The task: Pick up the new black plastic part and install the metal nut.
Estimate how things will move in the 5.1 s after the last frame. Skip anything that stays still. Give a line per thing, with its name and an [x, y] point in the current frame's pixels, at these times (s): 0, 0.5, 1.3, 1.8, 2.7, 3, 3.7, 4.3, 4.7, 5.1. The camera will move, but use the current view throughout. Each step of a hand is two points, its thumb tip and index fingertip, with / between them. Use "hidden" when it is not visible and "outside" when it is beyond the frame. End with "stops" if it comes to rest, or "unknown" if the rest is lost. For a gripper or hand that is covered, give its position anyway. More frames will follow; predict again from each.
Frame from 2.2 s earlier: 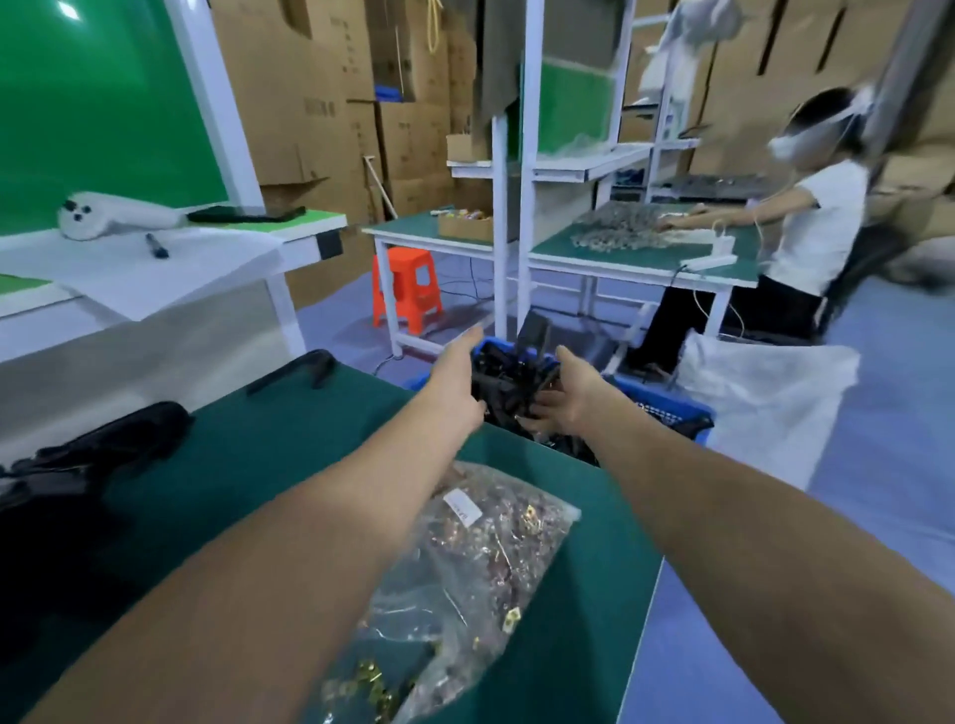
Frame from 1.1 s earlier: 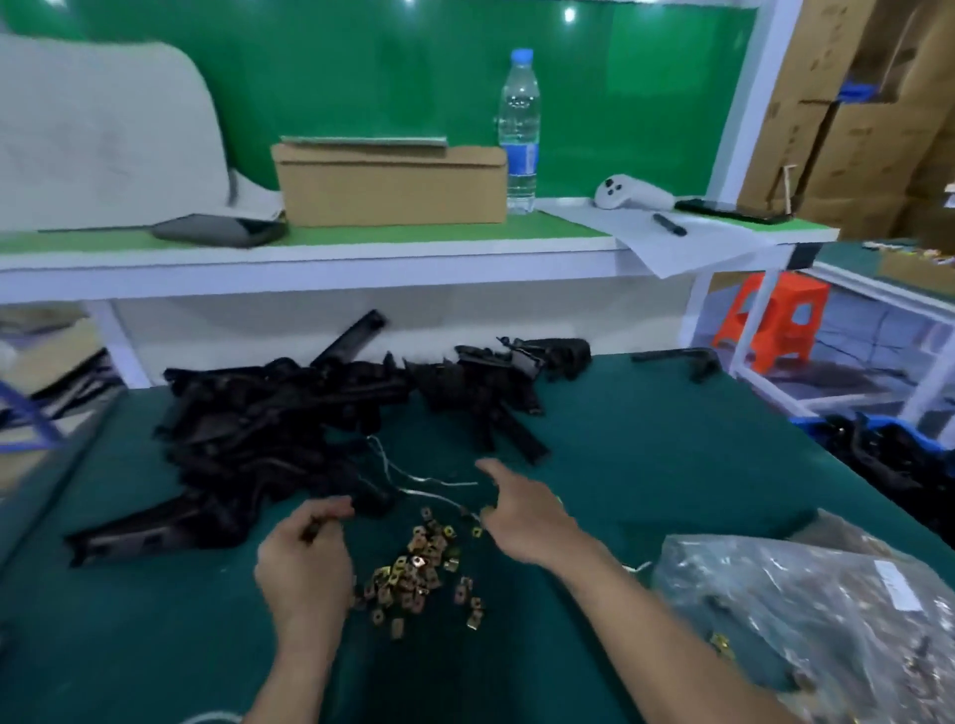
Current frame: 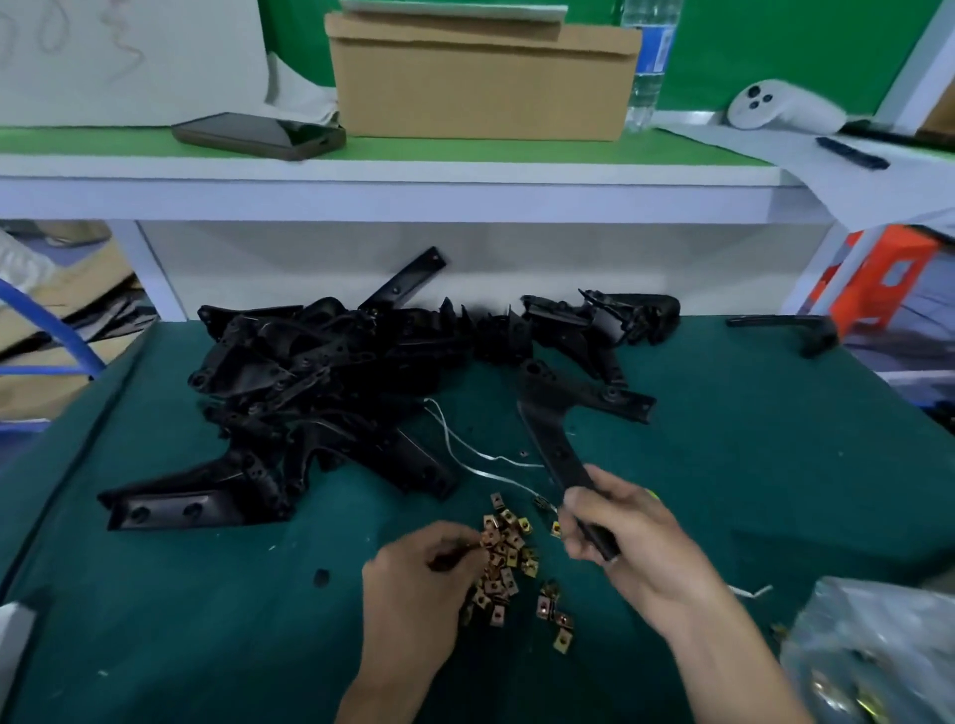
black angled plastic bracket: [549, 433] [535, 646] [554, 586] [554, 600] [559, 608] [557, 606] [552, 610] [583, 600] stops
brass clip nut: hidden hidden [467, 569] [485, 585] [491, 605] [489, 613] [499, 625] [539, 576] [534, 578] [533, 583]
left hand: [489, 552]/[490, 529] [462, 557]/[463, 533] [457, 560]/[470, 566] [486, 589]/[485, 565] [492, 614]/[491, 598] [501, 622]/[497, 574] [502, 630]/[508, 563] [487, 625]/[494, 587] [465, 591]/[475, 564] [482, 589]/[477, 574]
right hand: [556, 509]/[551, 501] [637, 716]/[598, 675] [568, 530]/[565, 555] [556, 533]/[554, 571] [551, 541]/[551, 580] [548, 543]/[548, 590] [538, 548]/[532, 598] [579, 529]/[582, 567] stops

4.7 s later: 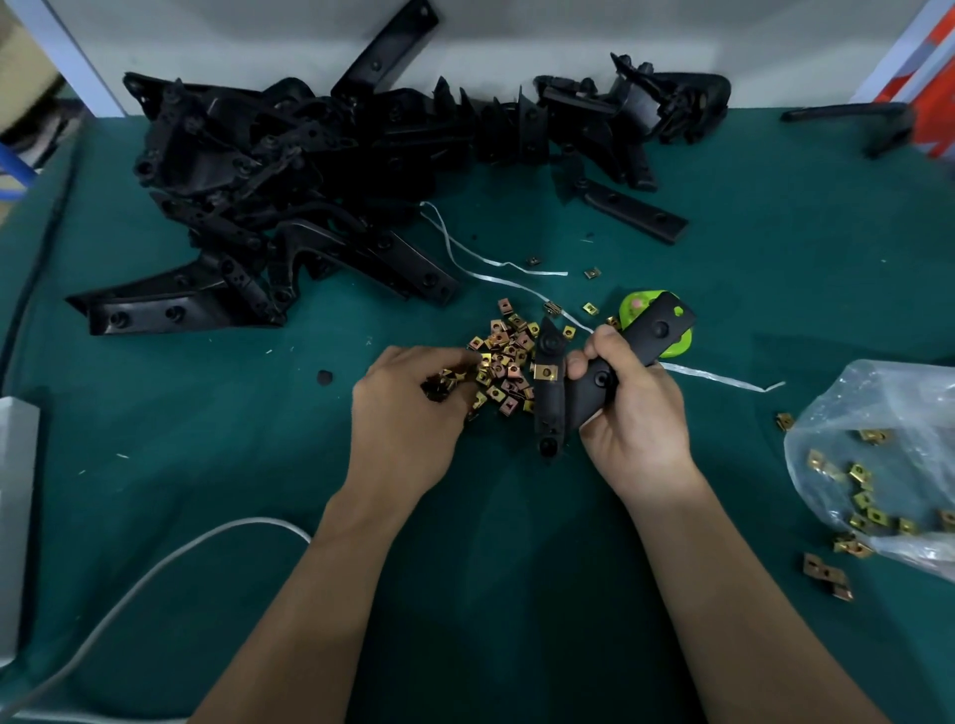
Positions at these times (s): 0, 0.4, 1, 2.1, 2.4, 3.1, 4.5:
brass clip nut: [545, 372] [544, 375] [543, 378] [547, 371] [541, 383] [535, 400] [547, 412]
copper-toned clip nut: hidden [488, 369] [498, 370] [523, 405] [524, 417] [539, 433] [564, 458]
left hand: [473, 385]/[483, 358] [490, 380]/[485, 363] [499, 368]/[500, 375] [521, 422]/[529, 387] [520, 433]/[530, 411] [536, 451]/[546, 436] [560, 480]/[558, 448]

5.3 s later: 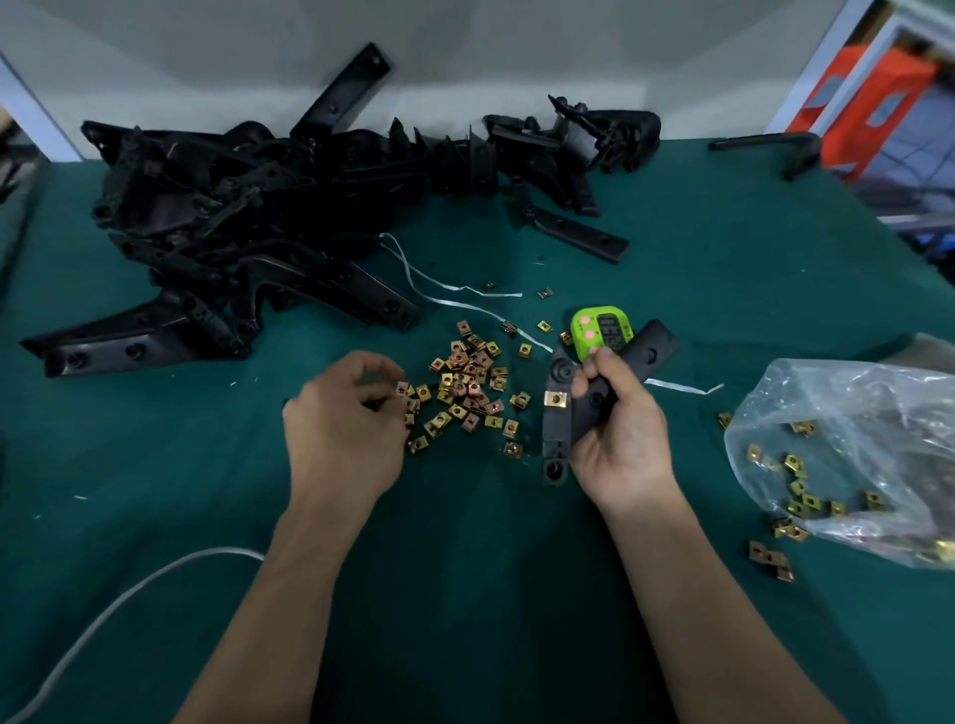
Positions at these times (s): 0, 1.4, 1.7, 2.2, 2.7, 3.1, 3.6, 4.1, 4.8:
black angled plastic bracket: [591, 406] [582, 409] [581, 407] [579, 412] [574, 415] [592, 416] [580, 414] [575, 408] [579, 417]
brass clip nut: [555, 399] [543, 406] [541, 398] [537, 408] [526, 406] [546, 408] [532, 399] [529, 378] [532, 397]
brass clip nut: hidden hidden [508, 429] [522, 465] [519, 449] [529, 451] [520, 446] [509, 425] [522, 442]
left hand: [397, 400]/[404, 385] [504, 420]/[505, 418] [498, 436]/[507, 430] [523, 475]/[520, 480] [518, 444]/[523, 455] [545, 456]/[547, 450] [511, 448]/[525, 435] [492, 427]/[505, 418] [515, 448]/[524, 430]
right hand: [591, 349]/[595, 370] [583, 348]/[586, 373] [584, 345]/[588, 370] [574, 349]/[581, 372] [571, 353]/[580, 373] [596, 356]/[601, 382] [588, 350]/[594, 379] stops

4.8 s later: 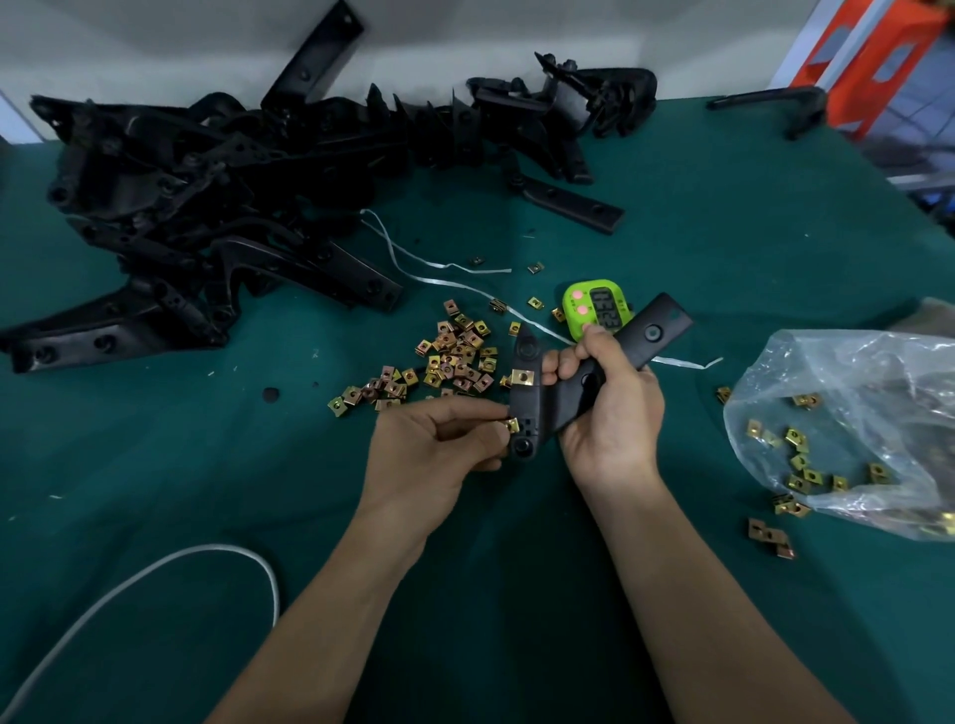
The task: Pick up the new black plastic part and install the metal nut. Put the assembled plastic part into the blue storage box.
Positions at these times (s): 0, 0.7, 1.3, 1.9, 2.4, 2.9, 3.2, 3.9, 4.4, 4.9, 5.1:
black angled plastic bracket: [571, 397] [568, 402] [572, 378] outside outside hidden hidden hidden hidden hidden hidden
black angled plastic bracket: [557, 199] [557, 199] [557, 199] [557, 199] [557, 199] [557, 199] [557, 199] [531, 189] [619, 245] [574, 339] [531, 348]
brass clip nut: [522, 378] [517, 395] [510, 364] outside outside hidden hidden hidden hidden hidden hidden
brass clip nut: [512, 425] [520, 446] [511, 415] outside hidden hidden hidden hidden hidden hidden hidden
brass clip nut: hidden hidden hidden hidden hidden hidden hidden hidden hidden [499, 310] [447, 355]
left hand: [505, 432]/[513, 413] [519, 451]/[525, 417] [525, 437]/[514, 354] outside outside outside [564, 273]/[588, 263] [410, 334]/[414, 303] [511, 329]/[541, 296] [492, 324]/[507, 318] [438, 359]/[455, 357]
right hand: [578, 329]/[585, 354] [569, 336]/[575, 354] [593, 323]/[573, 341] outside outside outside [715, 298]/[692, 288] [540, 216]/[542, 193] [596, 279]/[608, 242] [568, 365]/[580, 323] [532, 367]/[544, 341]

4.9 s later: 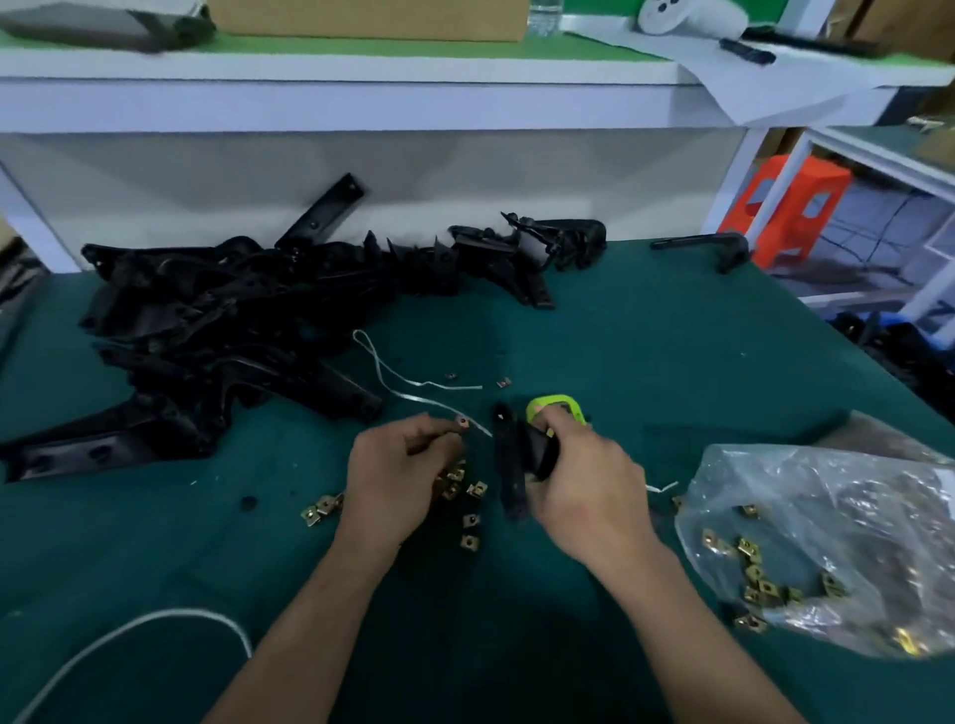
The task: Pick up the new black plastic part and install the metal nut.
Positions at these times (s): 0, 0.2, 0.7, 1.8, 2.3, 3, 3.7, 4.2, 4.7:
black angled plastic bracket: [530, 452] [491, 460] [492, 474] [510, 474] [514, 477] [499, 489] [485, 501] [512, 481] [521, 476]
brass clip nut: [461, 425] [414, 467] [440, 492] [445, 493] [436, 481] [450, 493] [454, 501] [488, 460] [499, 451]
left hand: [456, 438]/[467, 434] [405, 471]/[420, 469] [441, 488]/[440, 480] [441, 500]/[444, 477] [432, 484]/[440, 479] [442, 484]/[449, 515] [444, 485]/[445, 526] [385, 468]/[397, 459] [388, 484]/[388, 479]
right hand: [525, 476]/[534, 438] [493, 478]/[504, 453] [500, 494]/[511, 474] [505, 483]/[513, 471] [506, 489]/[504, 464] [501, 508]/[499, 473] [522, 514]/[514, 503] [517, 496]/[514, 476] [523, 489]/[514, 466]

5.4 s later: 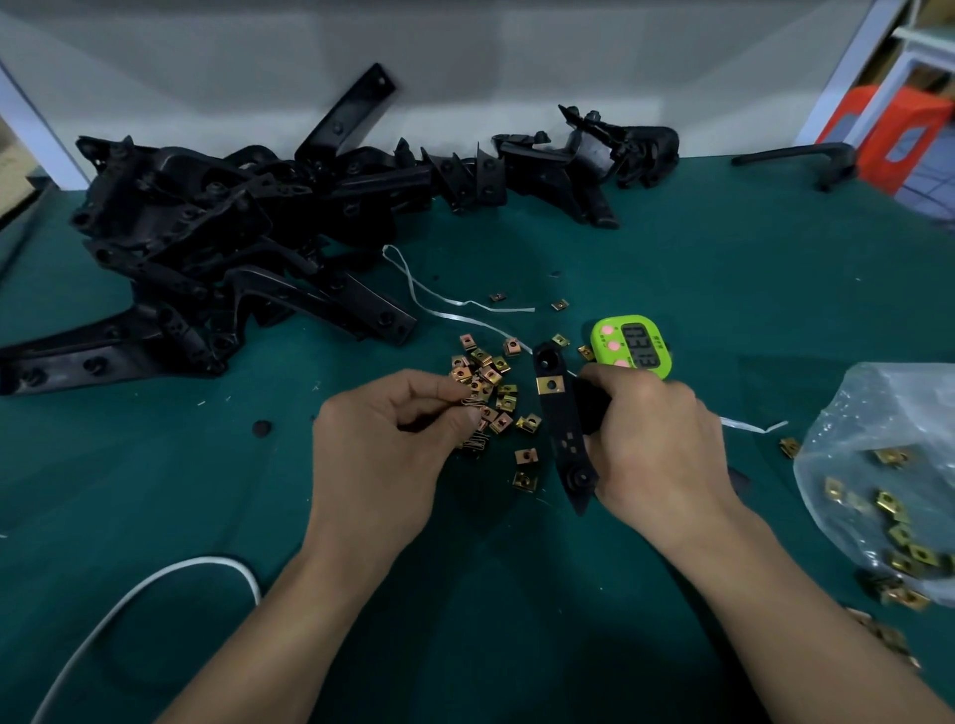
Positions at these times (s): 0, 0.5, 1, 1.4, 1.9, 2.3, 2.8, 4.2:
black angled plastic bracket: [582, 411] [583, 402] [565, 404] [590, 375] [587, 386] [593, 413] [584, 388] [577, 414]
brass clip nut: [551, 385] [558, 368] [538, 370] [575, 326] [579, 349] [581, 379] [562, 354] [550, 391]
brass clip nut: hidden hidden hidden [525, 437] [517, 425] [516, 436] [497, 421] [512, 426]
left hand: [471, 412]/[467, 397] [411, 382]/[416, 378] [472, 428]/[490, 394] [524, 454]/[528, 419] [511, 437]/[519, 409] [518, 440]/[512, 420] [482, 430]/[487, 426] [515, 439]/[510, 429]
right hand: [580, 427]/[575, 401] [578, 420]/[580, 411] [535, 430]/[542, 429] [538, 406]/[549, 423] [531, 420]/[528, 419] [534, 436]/[529, 430] [579, 412]/[567, 387] [582, 434]/[579, 406]

